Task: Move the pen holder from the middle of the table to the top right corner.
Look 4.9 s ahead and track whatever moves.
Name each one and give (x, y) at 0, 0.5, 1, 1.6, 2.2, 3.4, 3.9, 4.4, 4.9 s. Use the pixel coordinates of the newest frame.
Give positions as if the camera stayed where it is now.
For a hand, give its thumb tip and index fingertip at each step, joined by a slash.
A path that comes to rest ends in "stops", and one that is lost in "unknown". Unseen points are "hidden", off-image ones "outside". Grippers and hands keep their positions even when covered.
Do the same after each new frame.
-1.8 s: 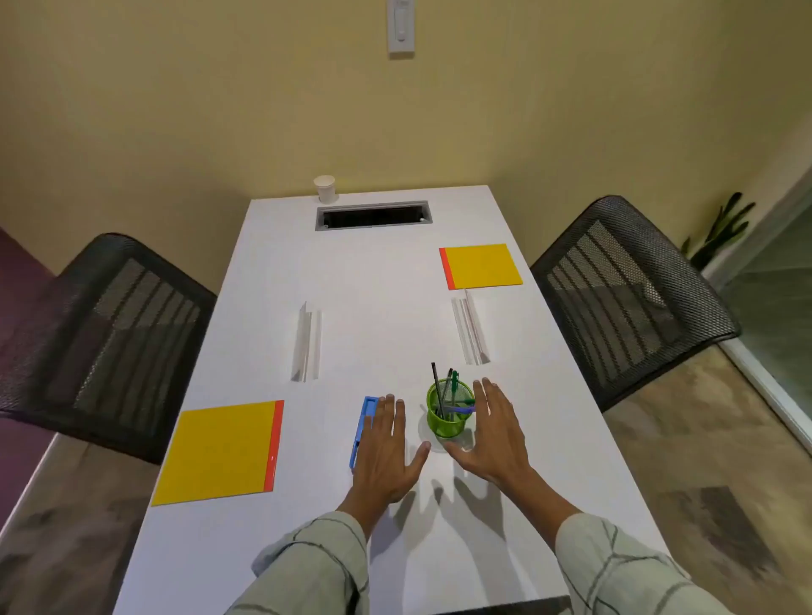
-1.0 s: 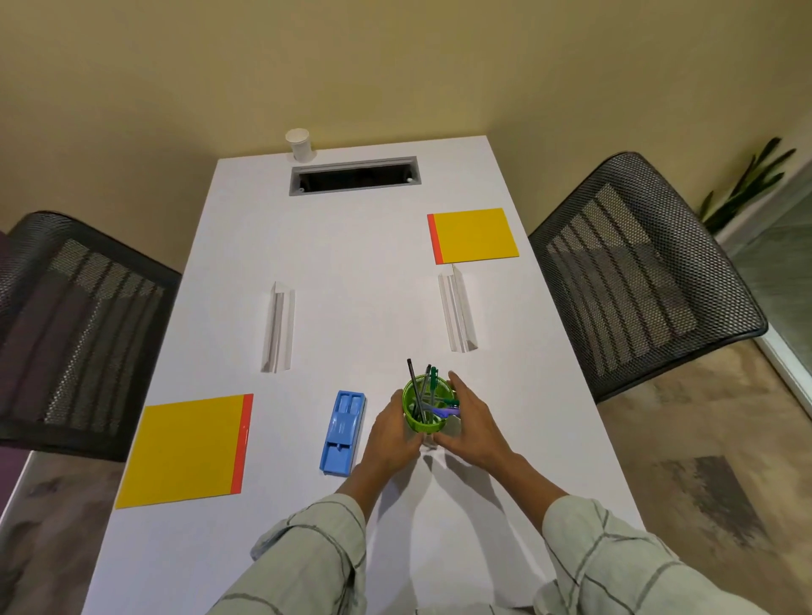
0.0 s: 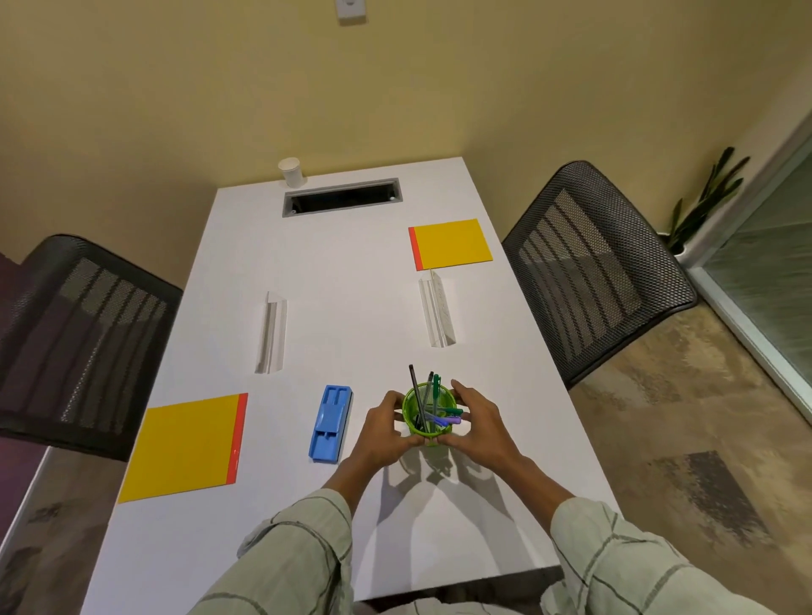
green mesh pen holder: (429, 412) (450, 431) (550, 478) (779, 552) outside outside (794, 204) (672, 140) (589, 126)
left hand: (436, 439)/(412, 406) (450, 464)/(436, 421) (542, 510)/(534, 459) (755, 583)/(741, 522) outside outside (800, 214)/(772, 194) (686, 148)/(661, 137) (603, 125)/(576, 123)
right hand: (432, 440)/(453, 384) (446, 466)/(477, 414) (535, 510)/(581, 460) (772, 591)/outside outside outside (804, 217)/(790, 189) (684, 155)/(668, 133) (601, 133)/(578, 117)

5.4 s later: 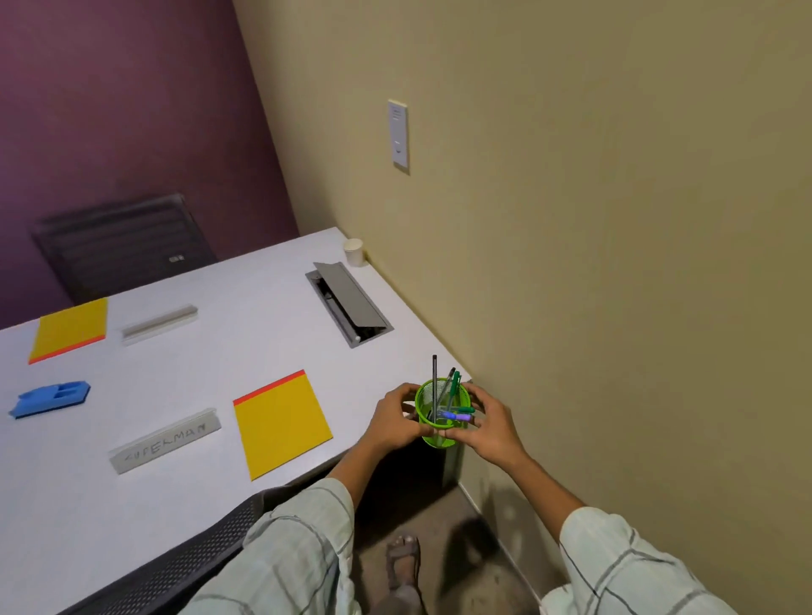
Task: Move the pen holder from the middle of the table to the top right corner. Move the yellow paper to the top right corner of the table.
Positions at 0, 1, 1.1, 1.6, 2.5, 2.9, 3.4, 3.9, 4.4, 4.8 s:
green mesh pen holder: (443, 408) (368, 262) (364, 257) (363, 255) (366, 258) stops
left hand: (439, 434)/(427, 396) (360, 268)/(354, 256) (353, 264)/(350, 252) (357, 262)/(353, 252) (366, 266)/(359, 252) (366, 270)/(359, 256) (367, 269)/(353, 260) (346, 274)/(336, 264) (302, 338)/(288, 327) (285, 408)/(264, 397)
right hand: (440, 439)/(456, 393) (359, 272)/(375, 252) (354, 265)/(367, 243) (354, 262)/(367, 246) (361, 269)/(371, 262) (362, 275)/(370, 269) (362, 276)/(371, 273) (353, 279)/(365, 274) (310, 317)/(319, 305) (292, 371)/(296, 353)

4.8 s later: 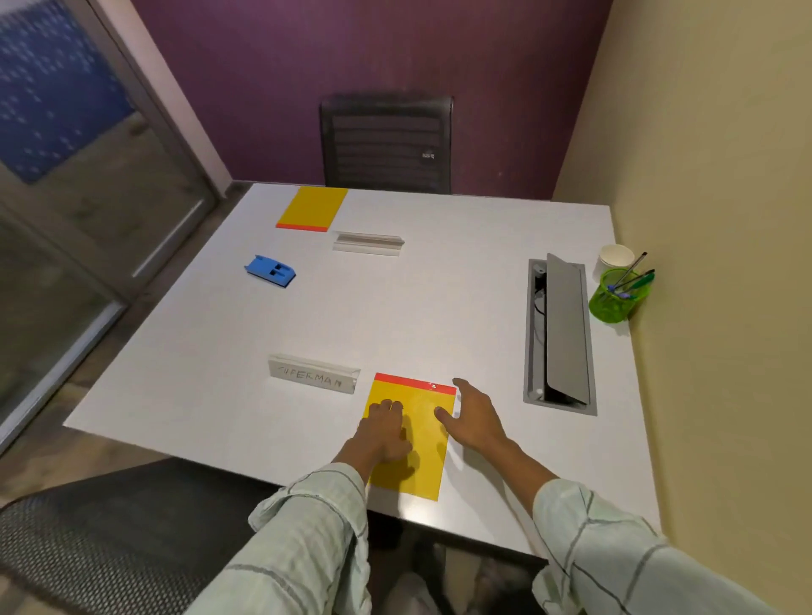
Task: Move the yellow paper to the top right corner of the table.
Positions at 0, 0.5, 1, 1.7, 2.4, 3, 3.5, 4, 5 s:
yellow notepad with red strip: (411, 435) (402, 433) (397, 432) (396, 434) (519, 457) (593, 494) (603, 494) (607, 494) (613, 498)
left hand: (406, 441)/(397, 405) (382, 461)/(367, 429) (380, 467)/(366, 425) (371, 452)/(360, 435) (492, 465)/(472, 437) (568, 519)/(544, 490) (568, 567)/(569, 473) (568, 570)/(576, 483) (579, 576)/(582, 485)
right hand: (435, 408)/(455, 380) (412, 452)/(441, 423) (402, 463)/(422, 448) (410, 459)/(429, 442) (533, 501)/(555, 482) (612, 545)/(624, 512) (596, 581)/(597, 503) (621, 578)/(599, 506) (644, 585)/(608, 513)

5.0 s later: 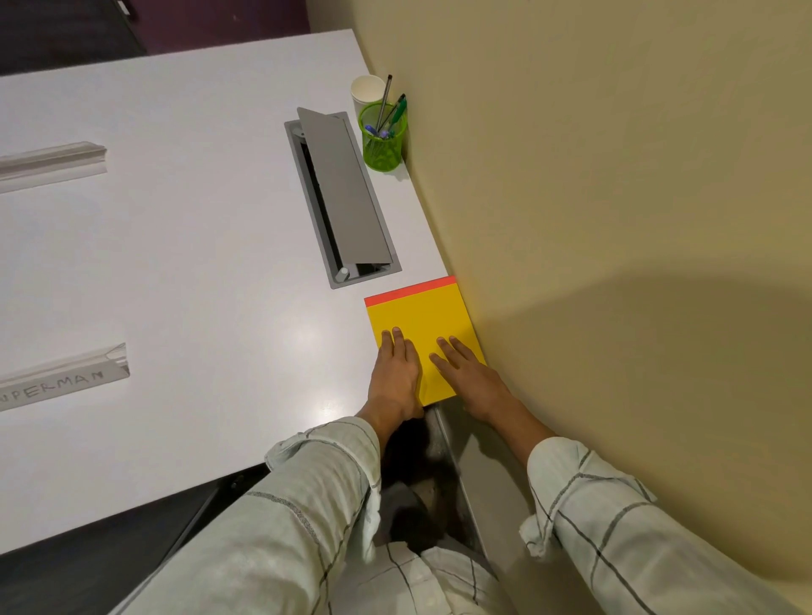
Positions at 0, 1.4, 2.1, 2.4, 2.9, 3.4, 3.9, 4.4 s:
yellow notepad with red strip: (424, 340) (417, 321) stops
left hand: (424, 411)/(405, 339) (309, 406)/(261, 356) outside outside outside outside outside outside
right hand: (471, 388)/(432, 349) (323, 383)/(310, 334) outside outside outside outside outside outside

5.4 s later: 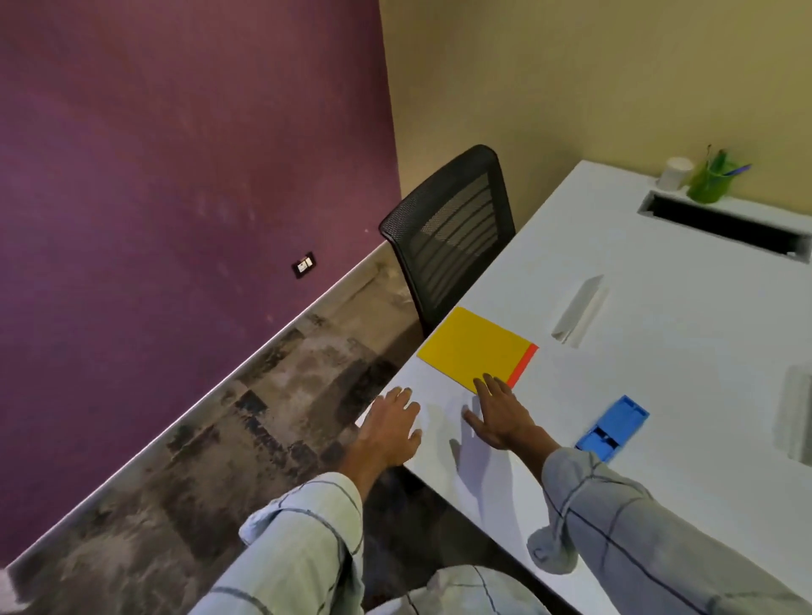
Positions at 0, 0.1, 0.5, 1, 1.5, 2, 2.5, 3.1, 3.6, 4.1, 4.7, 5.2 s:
yellow notepad with red strip: (477, 350) (477, 350) (477, 350) (473, 349) (470, 335) (472, 325) (477, 288) (457, 133) (472, 89) (533, 87) (576, 125) (595, 137)
left hand: (421, 426)/(416, 397) (428, 415)/(426, 387) (430, 382)/(446, 358) (420, 382)/(440, 367) (426, 368)/(432, 361) (455, 303)/(466, 273) (459, 251)/(464, 254) (411, 165)/(452, 113) (448, 123)/(473, 84) (510, 118)/(539, 93) (555, 158)/(587, 154) (565, 178)/(595, 179)
right hand: (465, 408)/(479, 377) (463, 398)/(479, 371) (467, 372)/(503, 365) (466, 372)/(504, 379) (479, 365)/(495, 362) (504, 342)/(517, 326) (506, 308)/(553, 322) (472, 154)/(510, 160) (487, 105)/(519, 103) (551, 106)/(577, 106) (581, 163)/(596, 171) (585, 182)/(587, 192)

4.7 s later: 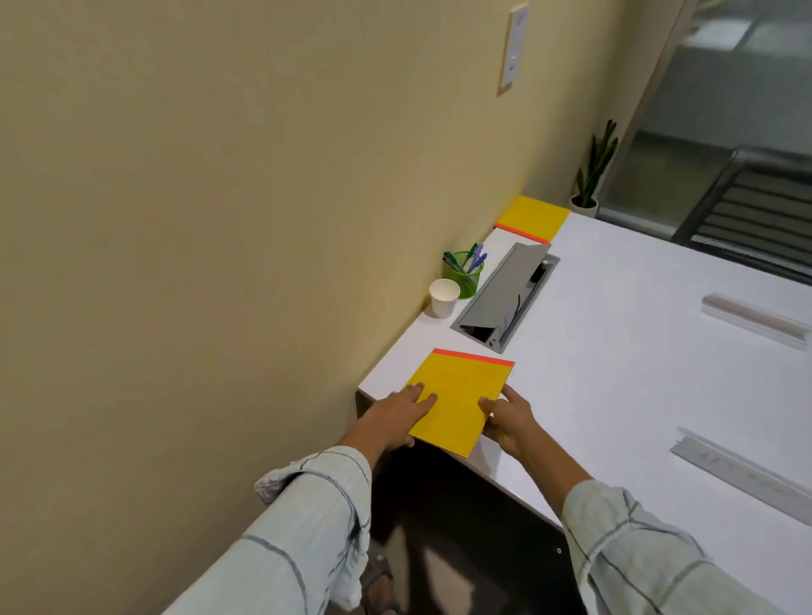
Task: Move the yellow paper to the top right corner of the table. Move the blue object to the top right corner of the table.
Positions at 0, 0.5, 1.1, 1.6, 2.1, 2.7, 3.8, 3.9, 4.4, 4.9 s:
yellow notepad with red strip: (455, 399) (416, 347) (416, 335) (404, 324) (405, 325) (412, 336) (432, 319) stops
left hand: (406, 439)/(429, 389) (398, 425)/(423, 385) (394, 415)/(419, 376) (379, 405)/(405, 367) (374, 407)/(403, 370) (371, 407)/(403, 370) (482, 403)/(498, 362) (490, 401)/(503, 360) (530, 387)/(549, 350) (646, 417)/(679, 377)
right hand: (481, 408)/(485, 389) (453, 404)/(467, 405) (412, 430)/(430, 388) (398, 418)/(414, 379) (397, 415)/(415, 381) (398, 416)/(414, 382) (501, 401)/(522, 373) (508, 399)/(529, 370) (548, 394)/(581, 370) (687, 428)/(743, 407)

